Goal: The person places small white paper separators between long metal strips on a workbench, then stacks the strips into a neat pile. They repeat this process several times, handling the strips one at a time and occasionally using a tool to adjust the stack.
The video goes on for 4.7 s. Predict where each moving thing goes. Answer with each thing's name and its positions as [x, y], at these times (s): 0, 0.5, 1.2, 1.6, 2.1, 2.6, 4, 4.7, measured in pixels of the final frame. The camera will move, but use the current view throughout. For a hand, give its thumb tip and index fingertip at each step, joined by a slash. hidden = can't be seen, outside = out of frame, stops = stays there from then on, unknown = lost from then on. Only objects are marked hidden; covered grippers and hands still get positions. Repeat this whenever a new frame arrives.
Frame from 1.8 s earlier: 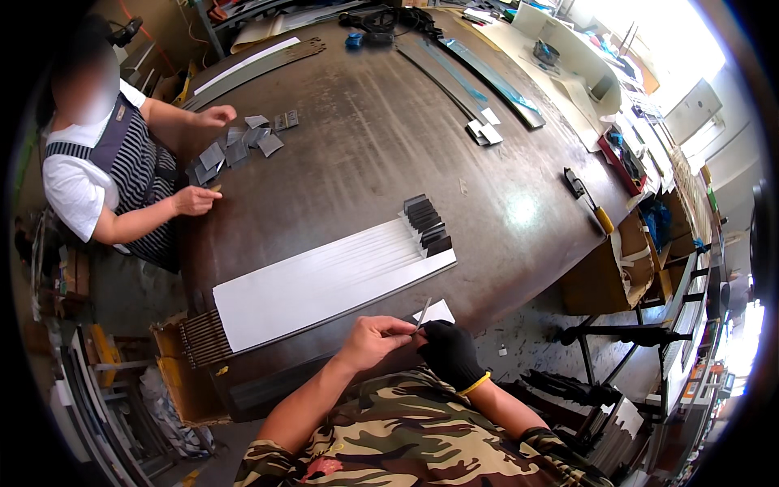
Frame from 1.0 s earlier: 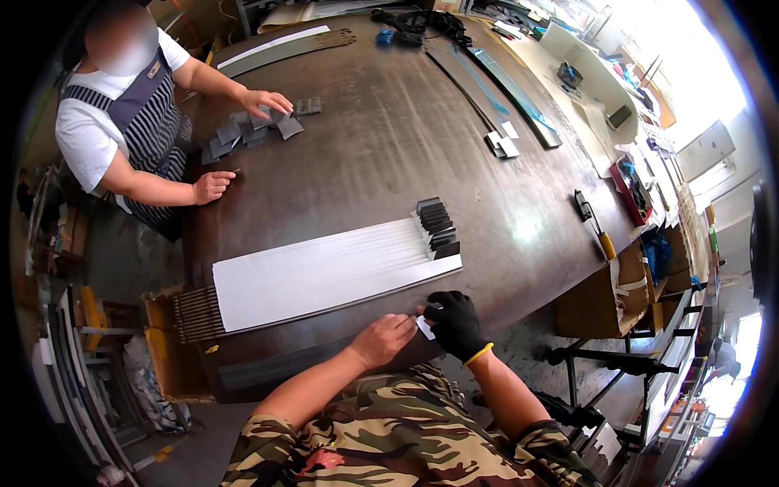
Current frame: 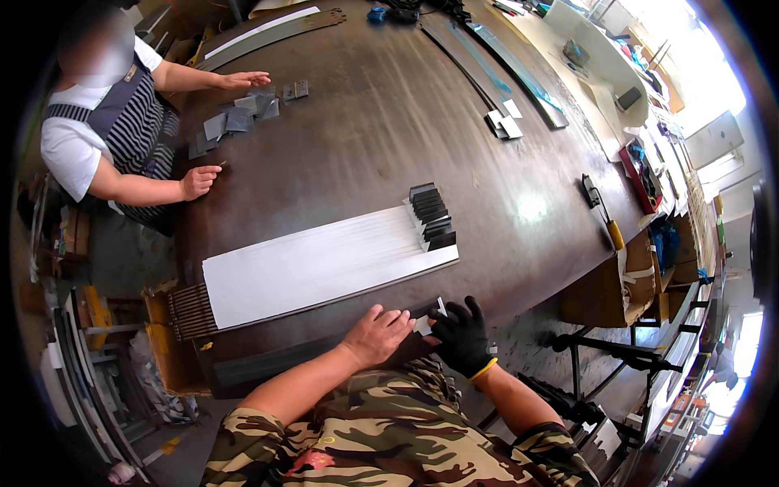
long dark film strip with curled end: [319, 349] [317, 350] [311, 327] [321, 294] [337, 292] [331, 293] [337, 289] [339, 289]
long white backing paper: hidden hidden [311, 327] [321, 294] [337, 292] [331, 293] [337, 289] [339, 289]
left hand: [400, 335]/[411, 321] [398, 334]/[412, 320] [271, 344]/[286, 337] [208, 336]/[207, 331] [227, 330]/[214, 325] [220, 332]/[207, 326] [231, 326]/[224, 324] [233, 326]/[226, 325]
right hand: [428, 337]/[434, 324] [467, 305]/[462, 275] [446, 284]/[449, 279] [469, 253]/[470, 250] [471, 253]/[471, 255] [469, 268]/[466, 258] [471, 255]/[476, 258] [471, 255]/[477, 260]

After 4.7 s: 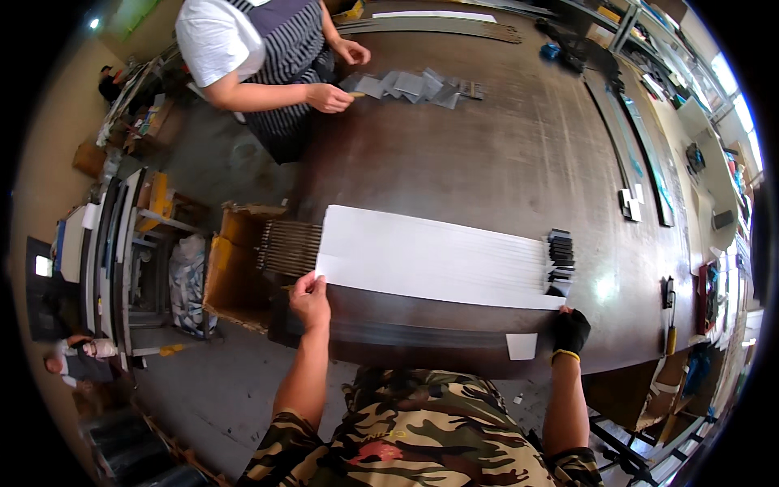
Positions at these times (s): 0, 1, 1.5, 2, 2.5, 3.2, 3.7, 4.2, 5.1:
translucent strip with white paper tab: [424, 340] [424, 340] [428, 339] [436, 347] [430, 356] [437, 364] [581, 274] [628, 196] [612, 145]
left hand: [319, 278]/[312, 274] [314, 279]/[307, 278] [416, 349]/[421, 324] [419, 348]/[424, 336] [446, 358]/[454, 346] [403, 360]/[438, 334] [584, 246]/[602, 242] [637, 208]/[654, 201] [438, 280]/[420, 248]
right hand: [561, 307]/[562, 312] [562, 305]/[563, 310] [522, 343]/[530, 342] [508, 352]/[520, 344] [548, 363]/[551, 339] [559, 374]/[554, 348] [590, 353]/[586, 343] [623, 268]/[620, 265] [567, 285]/[591, 251]

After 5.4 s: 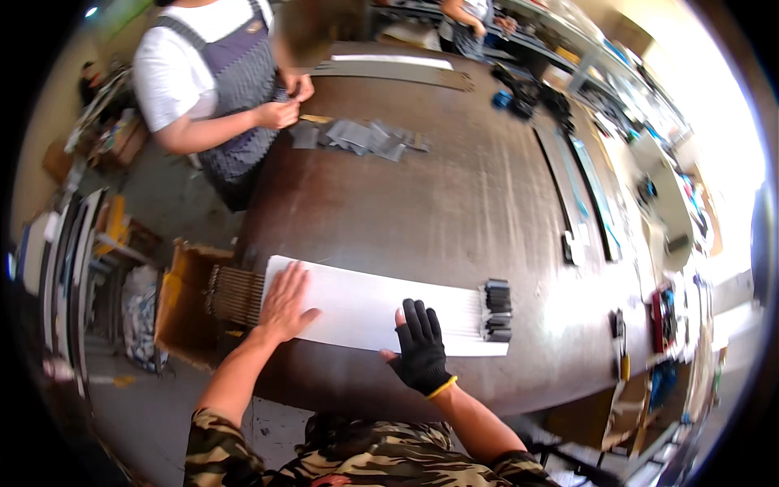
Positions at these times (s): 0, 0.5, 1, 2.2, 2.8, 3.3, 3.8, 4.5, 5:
left hand: [321, 309]/[308, 270] [313, 314]/[303, 274] [314, 311]/[306, 276] [240, 287]/[238, 262] [237, 288]/[236, 262] [243, 286]/[239, 260] [310, 306]/[309, 270] [310, 310]/[307, 273] [279, 287]/[272, 257]
right hand: [391, 350]/[411, 309] [433, 346]/[454, 310] [344, 330]/[366, 294] [370, 329]/[392, 292] [387, 336]/[412, 295] [252, 303]/[264, 265] [480, 328]/[512, 307] [426, 325]/[459, 299] [289, 307]/[307, 278]

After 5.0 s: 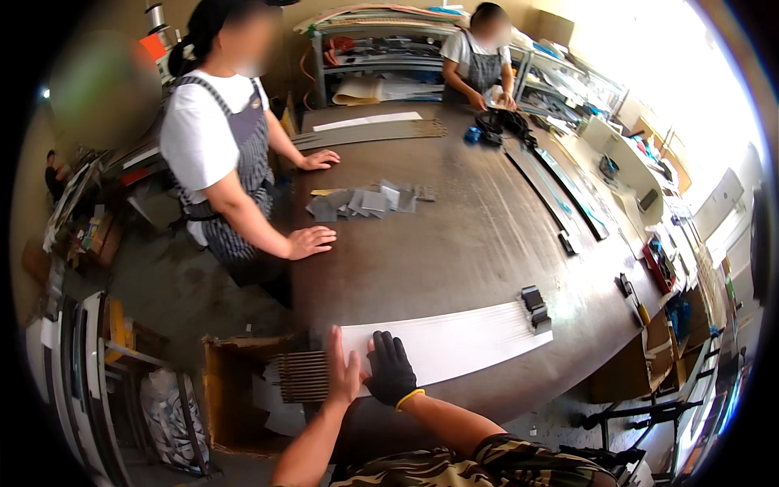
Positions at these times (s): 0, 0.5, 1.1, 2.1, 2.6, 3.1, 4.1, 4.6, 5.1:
long dark film strip with curled end: [453, 366] [454, 364] [463, 380] [472, 403] [471, 403] [498, 396] hidden hidden hidden
long white backing paper: [453, 366] [454, 364] [463, 379] [475, 400] [476, 400] [499, 390] hidden hidden hidden
thin metal rod: hidden [389, 384] [419, 406] [449, 422] [447, 423] [422, 420] hidden hidden hidden
left hand: [354, 357]/[336, 333] [291, 390]/[296, 398] [281, 421]/[285, 432] [354, 436]/[347, 433] [352, 437]/[344, 435] [351, 433]/[345, 431] [597, 363]/[614, 337] [604, 363]/[611, 340] [666, 391]/[673, 383]
right hand: [364, 372]/[375, 341] [323, 407]/[326, 378] [490, 374]/[477, 382] [382, 425]/[385, 423] [380, 425]/[383, 423] [455, 393]/[464, 393] unknown

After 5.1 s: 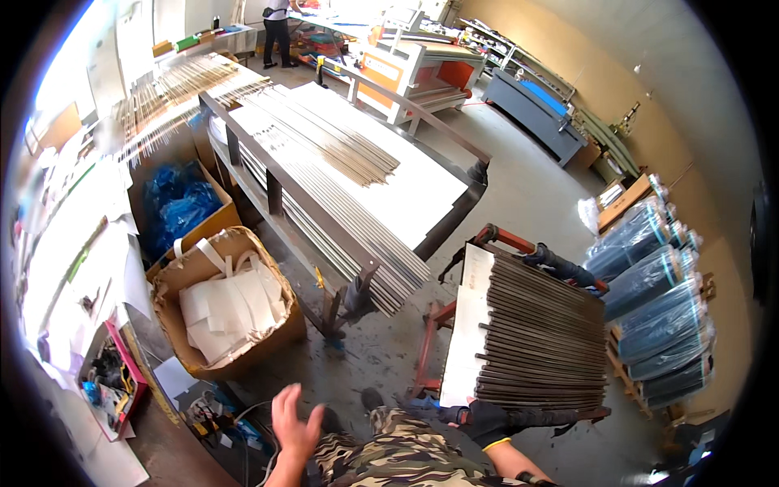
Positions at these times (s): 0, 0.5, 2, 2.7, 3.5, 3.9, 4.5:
cardboard box of white paper scraps: [229, 304] [229, 304] [221, 310] [257, 315] [348, 385] [365, 406] [363, 391]
cardboard box of blue film scraps: [183, 205] [183, 205] [183, 205] [183, 205] [239, 328] [260, 356] [251, 351]
left hand: [317, 410]/[296, 389] [374, 254]/[352, 247] [178, 404]/[151, 403] [170, 400]/[145, 398] [161, 390]/[146, 392] [179, 397]/[158, 396] [358, 444]/[340, 431]
right hand: [449, 428]/[469, 406] [456, 406]/[463, 392] [256, 302]/[242, 271] [211, 271]/[210, 264] [304, 348]/[300, 345] [317, 377]/[314, 374] [440, 402]/[440, 390]

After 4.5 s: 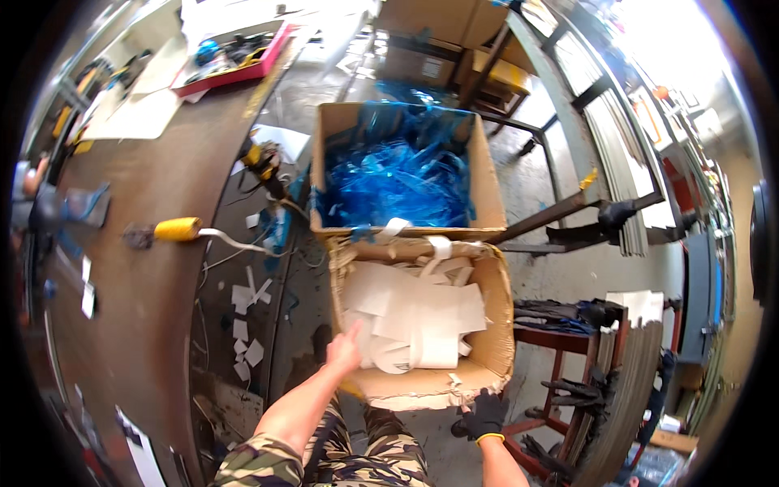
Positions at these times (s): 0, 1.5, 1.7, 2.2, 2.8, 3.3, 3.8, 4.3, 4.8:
cardboard box of white paper scraps: [420, 323] [438, 307] stops
yellow-handled heating iron: [161, 233] [161, 233] [160, 233] [154, 365] outside outside outside [214, 486] outside
left hand: [357, 357]/[359, 328] outside outside outside outside outside stops
right hand: [465, 406]/[479, 396] [210, 270]/[206, 225] [195, 240]/[196, 186] [190, 382]/[196, 400] outside outside outside outside outside

